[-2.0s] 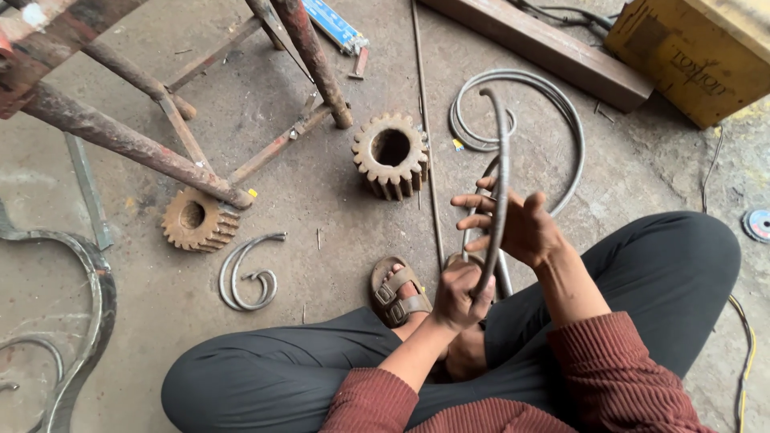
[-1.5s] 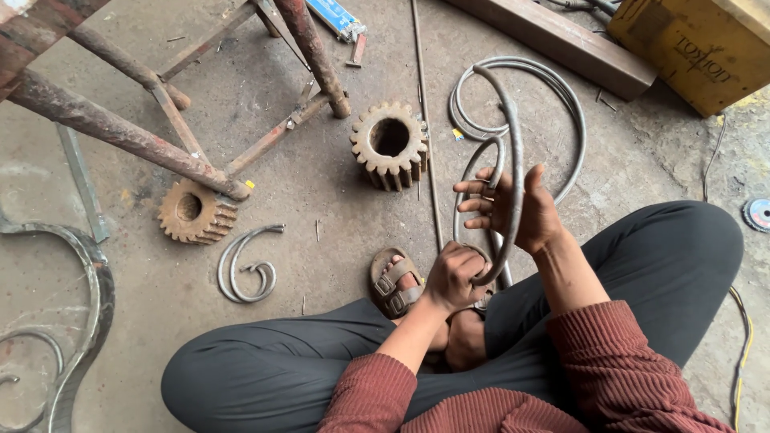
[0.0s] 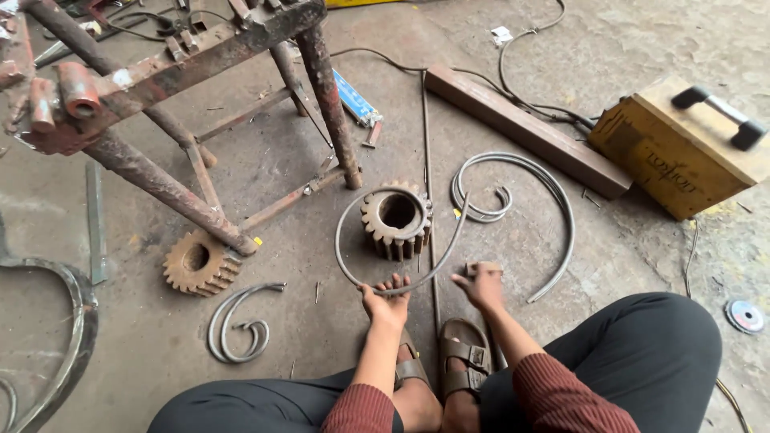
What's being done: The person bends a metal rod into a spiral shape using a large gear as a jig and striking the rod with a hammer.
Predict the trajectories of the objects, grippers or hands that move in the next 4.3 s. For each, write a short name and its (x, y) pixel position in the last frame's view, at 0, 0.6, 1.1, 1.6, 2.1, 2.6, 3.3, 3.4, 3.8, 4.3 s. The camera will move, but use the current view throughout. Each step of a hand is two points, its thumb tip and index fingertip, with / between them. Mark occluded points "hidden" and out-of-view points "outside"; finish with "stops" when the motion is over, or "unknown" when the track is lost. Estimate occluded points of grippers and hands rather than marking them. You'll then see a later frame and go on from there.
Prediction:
spiral-bent metal rod: (367, 192) (372, 177) (359, 180) (346, 172) (352, 180) (349, 166) stops
metal-handled hammer: (490, 307) (494, 284) (525, 220) (505, 208) (620, 192) (584, 131) (586, 138) (590, 116) (442, 196) (586, 115)
left hand: (358, 286)/(381, 288) (341, 262)/(359, 269) (333, 261)/(354, 255) (318, 246)/(337, 251) (323, 246)/(340, 253) (321, 228)/(334, 238) (323, 223)/(333, 236) (322, 224)/(332, 236) (317, 229)/(326, 244) (321, 222)/(330, 237)
right hand: (451, 280)/(475, 268) (491, 293)/(495, 299) (524, 263)/(511, 273) (519, 254)/(503, 267) (501, 210)/(501, 208) (567, 213)/(548, 222) (562, 160)/(547, 178) (573, 149)/(554, 159) (456, 224)/(466, 236) (496, 141)/(490, 145)

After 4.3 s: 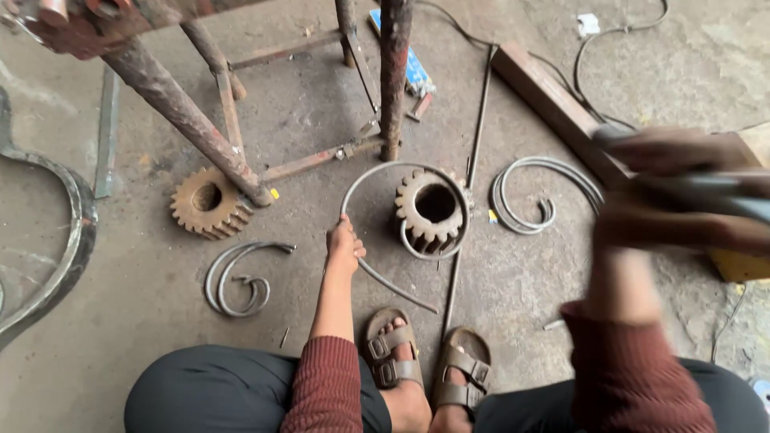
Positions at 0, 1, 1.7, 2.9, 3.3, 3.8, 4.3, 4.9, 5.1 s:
spiral-bent metal rod: (385, 165) (378, 160) (377, 171) (420, 194) (392, 188) (370, 180) (369, 174) (366, 183) (382, 163)
metal-handled hammer: (710, 192) (485, 208) (497, 254) (513, 335) (517, 340) (710, 252) (533, 182) (489, 249) (523, 281)
left hand: (342, 212)/(347, 230) (339, 223)/(350, 237) (344, 225)/(356, 234) (445, 243)/(450, 237) (355, 261)/(371, 274) (313, 237)/(322, 256) (317, 224)/(321, 246) (313, 232)/(319, 252) (334, 226)/(340, 236)
right hand: (574, 186)/(559, 185) (505, 249)/(506, 266) (509, 273)/(516, 292) (466, 347)/(480, 362) (480, 335)/(484, 345) (593, 276)/(575, 274) (510, 229)/(503, 253) (479, 265)/(484, 287) (494, 295)/(498, 316)

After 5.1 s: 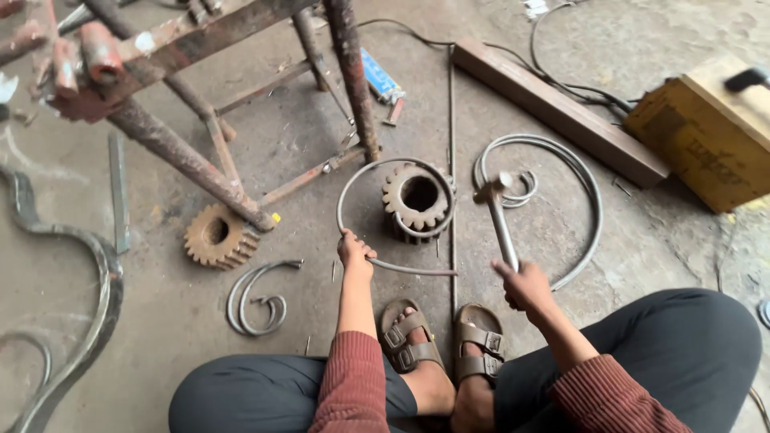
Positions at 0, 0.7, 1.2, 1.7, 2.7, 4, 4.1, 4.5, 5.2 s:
spiral-bent metal rod: (379, 162) (409, 174) stops
metal-handled hammer: (502, 229) (553, 336) stops
left hand: (345, 227)/(351, 236) outside/(727, 427) outside outside outside outside outside outside (260, 160)/(268, 169)
right hand: (499, 263)/(507, 282) (546, 209)/(555, 204) (626, 128)/(633, 121) (571, 142)/(577, 137) (510, 196)/(512, 193) (548, 161)/(548, 167) (549, 165)/(548, 168) (561, 154)/(554, 154) outside

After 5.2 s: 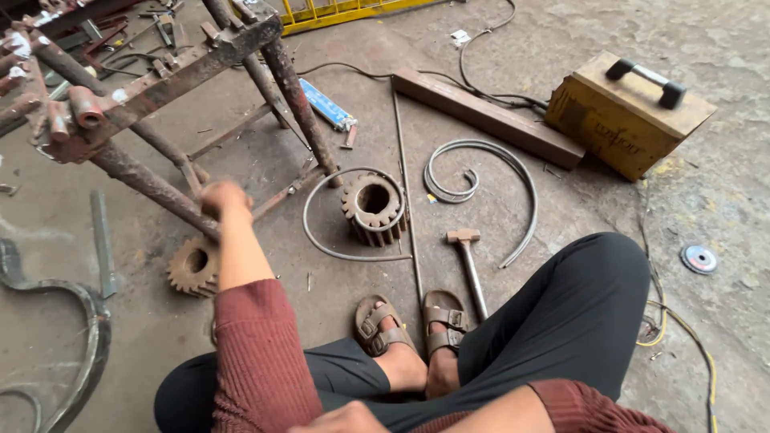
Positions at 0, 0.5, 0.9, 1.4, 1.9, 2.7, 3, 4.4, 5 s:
spiral-bent metal rod: (343, 171) (343, 171) (343, 171) (343, 171) (343, 171) (343, 171) (343, 171) (325, 217) (321, 218)
left hand: (218, 184)/(226, 191) (196, 173)/(202, 175) (306, 151)/(305, 148) (312, 155)/(314, 159) (624, 342)/(628, 337) outside (447, 331)/(449, 323) (339, 230)/(343, 233) (333, 232)/(334, 233)
right hand: outside (304, 431)/(299, 428) (364, 394)/(387, 375) (366, 407)/(349, 404) (460, 238)/(461, 240) (475, 154)/(484, 166) (475, 151)/(478, 159) (423, 251)/(427, 252) (422, 262)/(428, 261)

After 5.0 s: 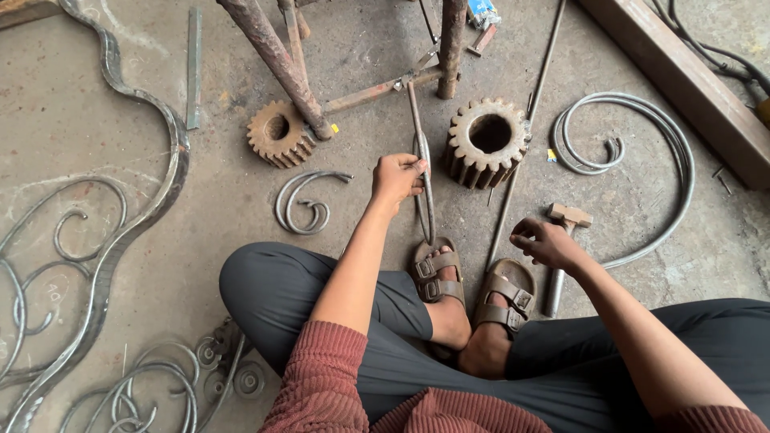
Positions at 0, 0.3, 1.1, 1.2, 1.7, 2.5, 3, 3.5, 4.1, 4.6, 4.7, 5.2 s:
spiral-bent metal rod: (423, 159) (426, 158) (443, 141) (435, 143) (452, 102) (454, 117) (453, 101) (449, 98) (451, 102) (452, 104) stops
metal-handled hammer: (559, 259) (559, 259) (559, 259) (559, 259) (559, 259) (559, 259) (567, 251) (620, 164) (539, 144) (538, 143) (559, 129) (529, 135)
left hand: (425, 164)/(424, 164) (426, 163)/(425, 164) (435, 163)/(431, 169) (451, 175)/(444, 175) (467, 199)/(446, 204) (401, 179)/(403, 189) (401, 180)/(413, 193) (405, 180)/(418, 190) (406, 173)/(419, 185) stops
right hand: (511, 238)/(516, 236) (509, 239)/(515, 236) (517, 238)/(523, 234) (533, 231)/(541, 228) (565, 245)/(576, 245) (537, 205)/(522, 212) (550, 266)/(576, 255) (605, 193)/(588, 203) (546, 190)/(544, 207) (539, 176)/(539, 198) (554, 166)/(549, 188) (540, 153)/(542, 172)

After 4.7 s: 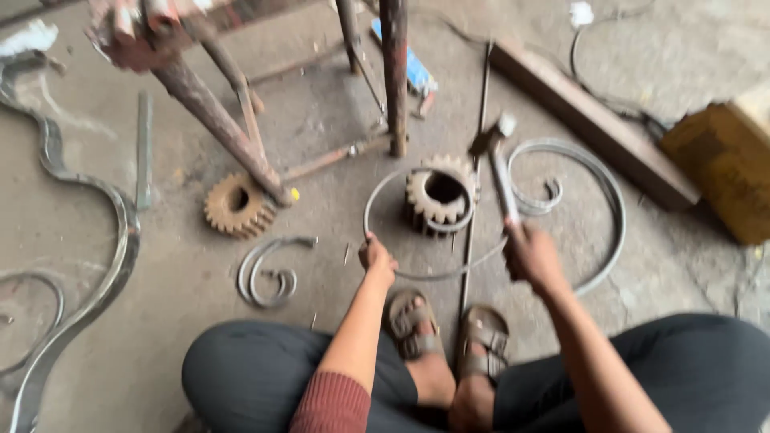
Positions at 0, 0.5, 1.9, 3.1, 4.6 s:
spiral-bent metal rod: (404, 171) (404, 166) (430, 181) (410, 167) (467, 175)
metal-handled hammer: (503, 183) (477, 188) (495, 185) (584, 260) (532, 283)
left hand: (367, 230)/(381, 241) (364, 229)/(379, 241) (388, 220)/(390, 229) (407, 210)/(413, 209) (469, 223)/(440, 195)
right hand: (505, 214)/(504, 233) (489, 201)/(494, 218) (496, 216)/(499, 234) (575, 260)/(574, 273) (522, 306)/(532, 320)

